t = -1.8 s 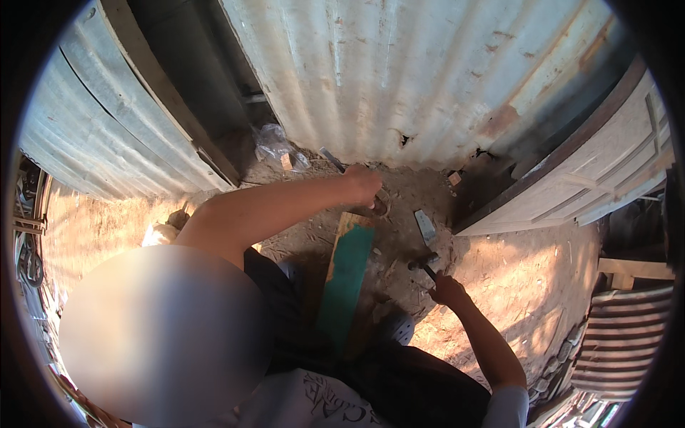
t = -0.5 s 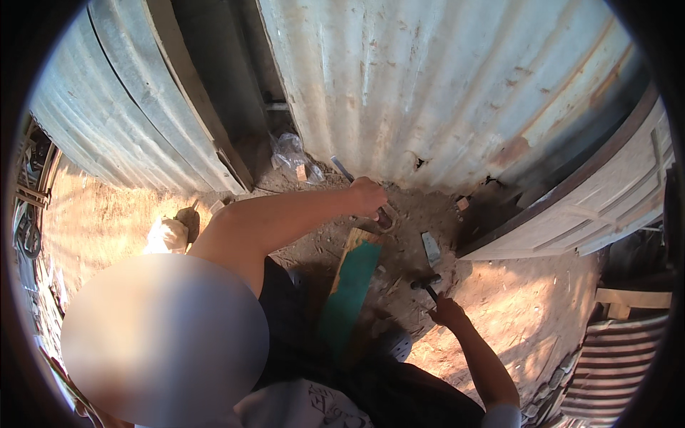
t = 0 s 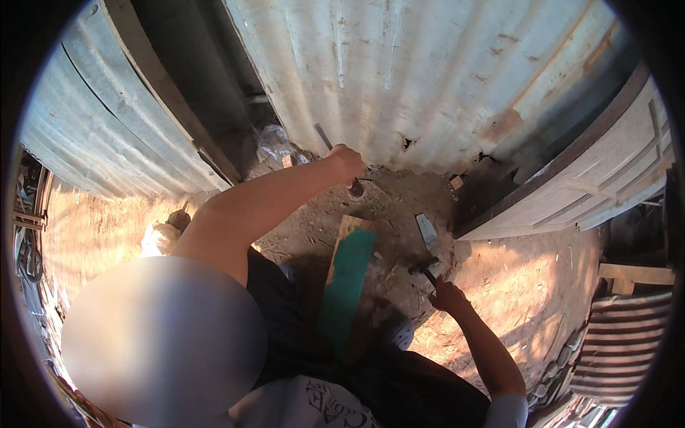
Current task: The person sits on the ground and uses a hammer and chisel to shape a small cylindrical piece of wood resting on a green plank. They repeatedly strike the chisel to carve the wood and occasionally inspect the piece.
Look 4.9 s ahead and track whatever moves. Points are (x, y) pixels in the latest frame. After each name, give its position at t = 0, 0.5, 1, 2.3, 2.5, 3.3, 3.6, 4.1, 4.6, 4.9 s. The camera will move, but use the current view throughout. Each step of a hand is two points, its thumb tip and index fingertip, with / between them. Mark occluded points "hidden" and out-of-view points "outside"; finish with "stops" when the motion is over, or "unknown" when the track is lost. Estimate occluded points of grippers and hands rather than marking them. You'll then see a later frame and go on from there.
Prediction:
wooden-handled chisel: (346, 171) (353, 191) (358, 214) (346, 194) (338, 195) (348, 179) (341, 204) (340, 168) (341, 160) (346, 194)
left hand: (347, 187)/(344, 174) (355, 207)/(351, 194) (359, 227)/(349, 210) (346, 206)/(337, 191) (344, 215)/(335, 197) (348, 198)/(339, 183) (343, 208)/(323, 193) (349, 181)/(331, 168) (347, 170)/(324, 164) (341, 204)/(327, 193)

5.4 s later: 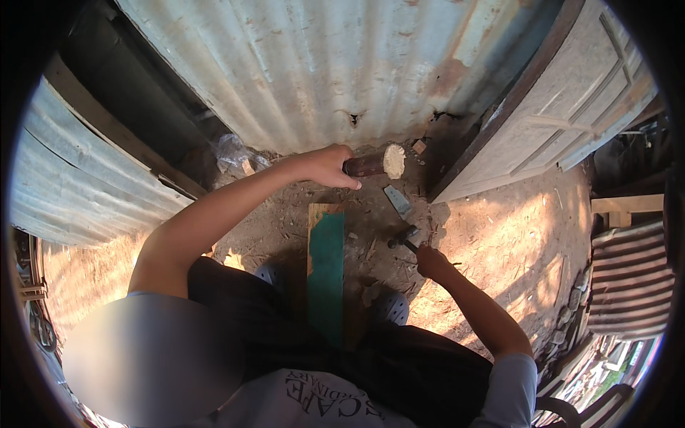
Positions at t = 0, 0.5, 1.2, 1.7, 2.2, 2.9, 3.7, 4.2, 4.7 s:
wooden-handled chisel: (366, 165) (363, 167) (351, 170) (356, 175) (350, 187) (364, 191) (361, 189) (362, 191) (358, 185)
ball-peen hammer: (411, 246) (411, 245) (409, 244) (409, 244) (414, 238) (429, 228) (423, 145) (421, 166) (422, 176)
left hand: (354, 186)/(344, 177) (366, 196)/(356, 186) (358, 191)/(360, 185) (370, 203)/(360, 189) (360, 217)/(361, 188) (381, 212)/(373, 198) (381, 204)/(373, 189) (370, 207)/(371, 196) (367, 198)/(371, 189)
right hand: (421, 260)/(423, 255) (424, 260)/(425, 251) (423, 261)/(424, 251) (422, 259)/(423, 254) (427, 259)/(434, 254) (422, 246)/(422, 244) (422, 175)/(430, 181) (418, 188)/(420, 196) (418, 201)/(421, 208)

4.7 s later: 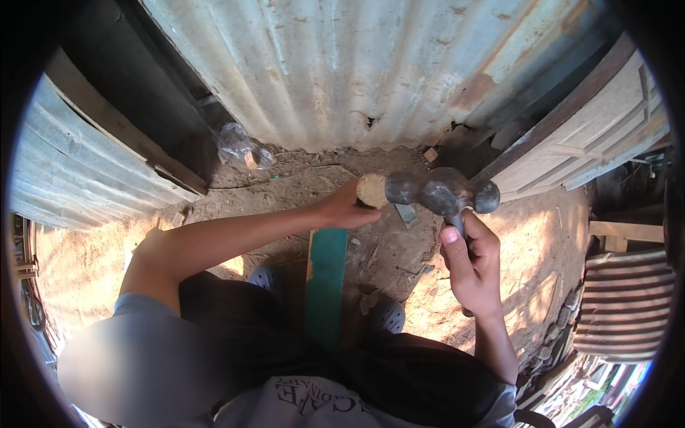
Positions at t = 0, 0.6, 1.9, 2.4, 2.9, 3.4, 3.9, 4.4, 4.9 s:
wooden-handled chisel: (370, 195) (372, 200) (374, 202) (375, 203) (379, 215) (372, 204) (363, 193) stops
ball-peen hammer: (448, 203) (454, 208) (464, 188) (450, 193) (430, 203) (414, 205) (452, 198) (447, 200) (454, 199)
left hand: (379, 210)/(384, 201) (379, 218)/(383, 209) (378, 222)/(384, 211) (379, 220)/(377, 215) (382, 227)/(386, 217) (377, 222)/(380, 213) (371, 213)/(369, 208) stops
right hand: (442, 230)/(442, 236) (449, 233)/(444, 234) (459, 213)/(459, 215) (446, 218)/(452, 217) (434, 225)/(445, 220) (419, 230)/(434, 226) (448, 221)/(456, 223) (444, 224)/(454, 227) (448, 224)/(453, 220)

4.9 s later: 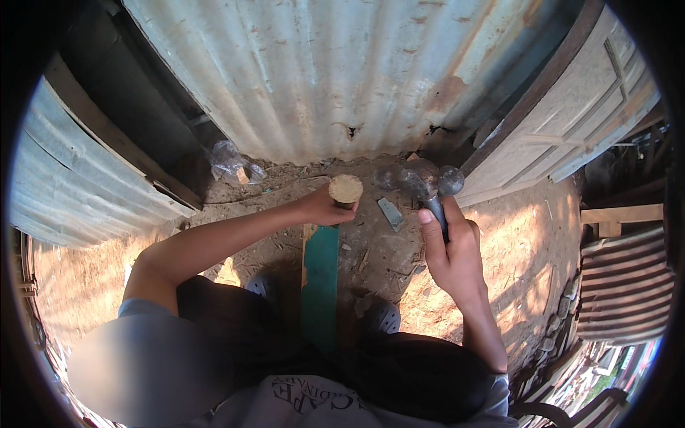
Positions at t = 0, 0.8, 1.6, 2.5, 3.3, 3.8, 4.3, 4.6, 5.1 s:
wooden-handled chisel: (344, 195) (356, 208) (358, 204) (360, 209) (359, 223) (358, 219) stops
ball-peen hammer: (427, 192) (436, 185) (399, 202) (436, 204) (429, 196) (441, 211) (434, 218) (411, 217) (436, 215)
left hand: (354, 214)/(352, 209) (361, 223)/(360, 218) (361, 222)/(361, 215) (360, 230)/(367, 216) (354, 239)/(362, 220) stops
right hand: (423, 215)/(428, 212) (428, 207)/(433, 211) (400, 223)/(409, 217) (425, 218)/(426, 221) (414, 219)/(419, 215) (414, 231)/(416, 232) (407, 235)/(409, 229) (404, 233)/(405, 232) (430, 232)/(418, 242)

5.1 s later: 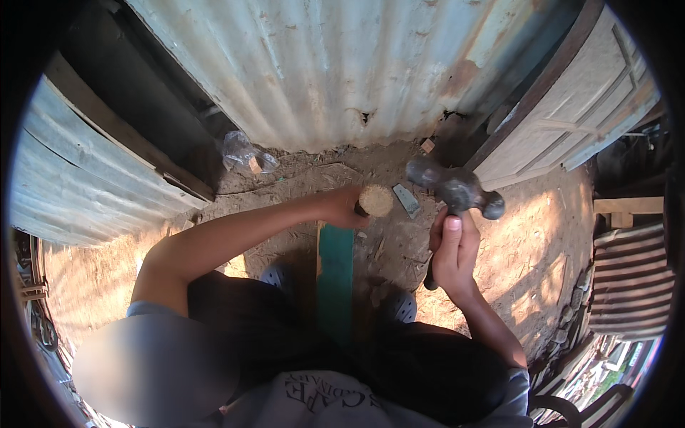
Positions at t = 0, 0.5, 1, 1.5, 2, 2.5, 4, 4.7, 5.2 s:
wooden-handled chisel: (372, 203) (373, 201) (373, 202) (376, 202) (373, 200) (372, 202) (356, 219) stops
ball-peen hammer: (456, 198) (472, 198) (478, 203) (486, 203) (467, 196) (410, 206) (393, 217) (393, 209) (398, 210)
left hand: (368, 220)/(375, 207) (367, 219)/(374, 204) (366, 220)/(373, 205) (366, 221)/(371, 208) (366, 219)/(372, 204) (361, 224)/(368, 207) (225, 173)/(308, 149) (219, 170)/(295, 152) (206, 176)/(284, 165)
right hand: (450, 215)/(437, 226) (450, 216)/(441, 224) (451, 217)/(442, 223) (455, 216)/(446, 223) (439, 216)/(434, 217) (407, 229)/(412, 220) (389, 236)/(396, 220) (396, 231)/(401, 219) (399, 230)/(406, 216)

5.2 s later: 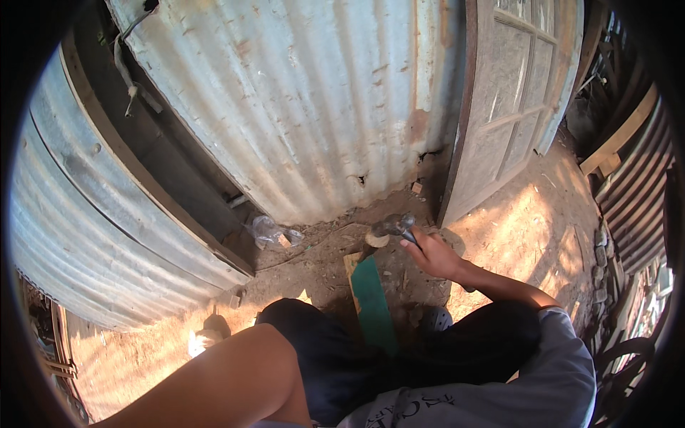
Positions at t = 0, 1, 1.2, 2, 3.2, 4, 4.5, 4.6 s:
ball-peen hammer: (401, 230) (403, 228) (403, 230) (405, 238) (401, 238) (417, 213) (435, 206) (419, 216)
left hand: (319, 184)/(340, 181) (310, 193)/(332, 190) (309, 192)/(332, 190) (366, 197)/(388, 197) (318, 183)/(324, 171) (383, 256)/(381, 243) stops
right hand: (406, 243)/(409, 233) (410, 242)/(412, 232) (409, 243)/(410, 232) (415, 249)/(417, 236) (405, 249)/(408, 239) (417, 227)/(415, 221) (425, 221)/(423, 225) (419, 225)/(418, 226)

